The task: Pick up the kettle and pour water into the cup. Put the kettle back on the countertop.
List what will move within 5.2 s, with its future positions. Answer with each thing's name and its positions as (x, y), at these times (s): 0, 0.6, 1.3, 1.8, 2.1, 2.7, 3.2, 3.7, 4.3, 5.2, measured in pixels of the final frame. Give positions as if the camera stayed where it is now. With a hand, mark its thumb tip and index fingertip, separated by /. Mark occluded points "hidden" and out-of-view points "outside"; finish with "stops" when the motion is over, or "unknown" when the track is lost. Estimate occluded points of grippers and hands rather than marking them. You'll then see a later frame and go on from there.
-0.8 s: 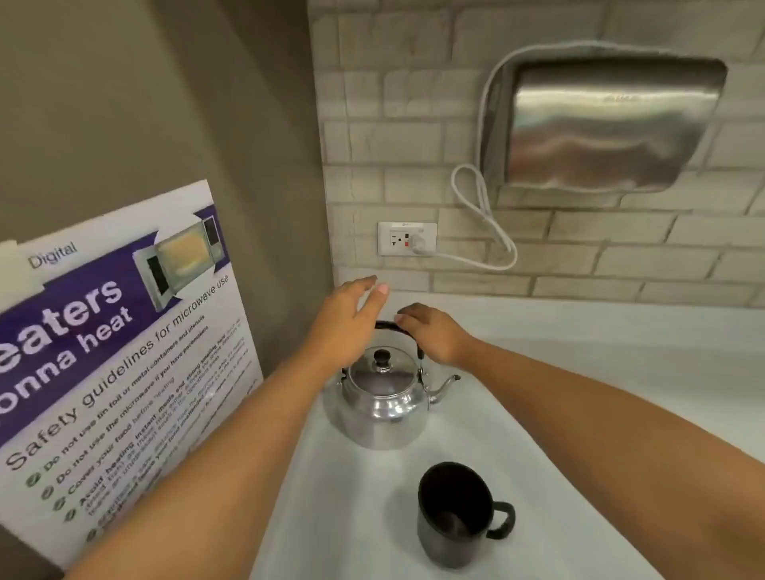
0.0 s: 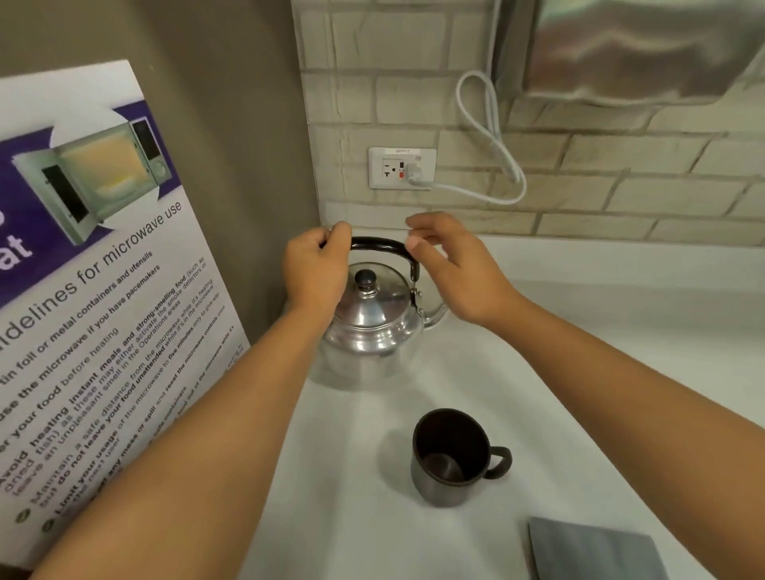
silver kettle with black handle: (368, 321) (355, 372) (355, 433) (371, 412) (368, 403) (360, 384) (356, 377) (373, 400) (370, 389) (373, 338)
dark brown mug: (451, 457) (446, 462) (482, 449) (485, 448) (485, 448) (485, 449) (485, 447) stops
left hand: (344, 230)/(337, 264) (319, 249)/(317, 293) (355, 284)/(346, 322) (404, 274)/(388, 307) (414, 263)/(402, 294) (422, 252)/(404, 282) (427, 245)/(410, 269) (406, 270)/(389, 300) (356, 246)/(344, 278) (357, 256)/(348, 282)
right hand: (412, 237)/(405, 225) (487, 416)/(492, 460) (533, 407)/(535, 452) (536, 406)/(536, 454) (535, 406)/(538, 453) (534, 406)/(538, 454) (534, 408)/(538, 453) (532, 405)/(536, 453) (516, 398)/(530, 434) (395, 273)/(398, 268)

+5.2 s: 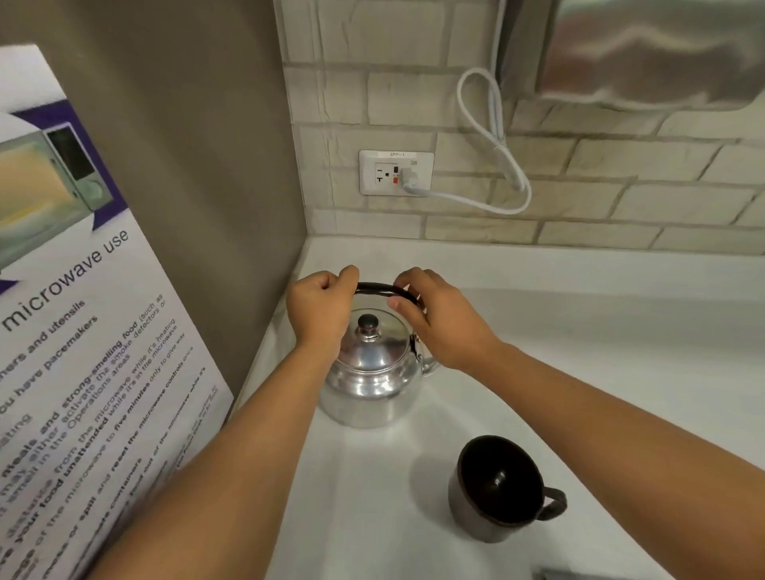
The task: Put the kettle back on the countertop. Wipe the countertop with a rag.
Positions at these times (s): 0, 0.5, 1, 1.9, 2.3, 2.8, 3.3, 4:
gray folded rag: (574, 575) (574, 575) (574, 575) outside (542, 419) outside (401, 475) (604, 559)
left hand: (350, 274)/(339, 302) (337, 268)/(344, 269) (343, 283)/(342, 302) (400, 547)/(369, 481) (397, 552)/(369, 484) (330, 571)/(333, 515) outside/(330, 513) outside/(381, 524)
right hand: (393, 295)/(395, 288) (394, 280)/(391, 267) (392, 291)/(391, 298) outside (546, 462)/(536, 419) outside (366, 572)/(374, 503) outside

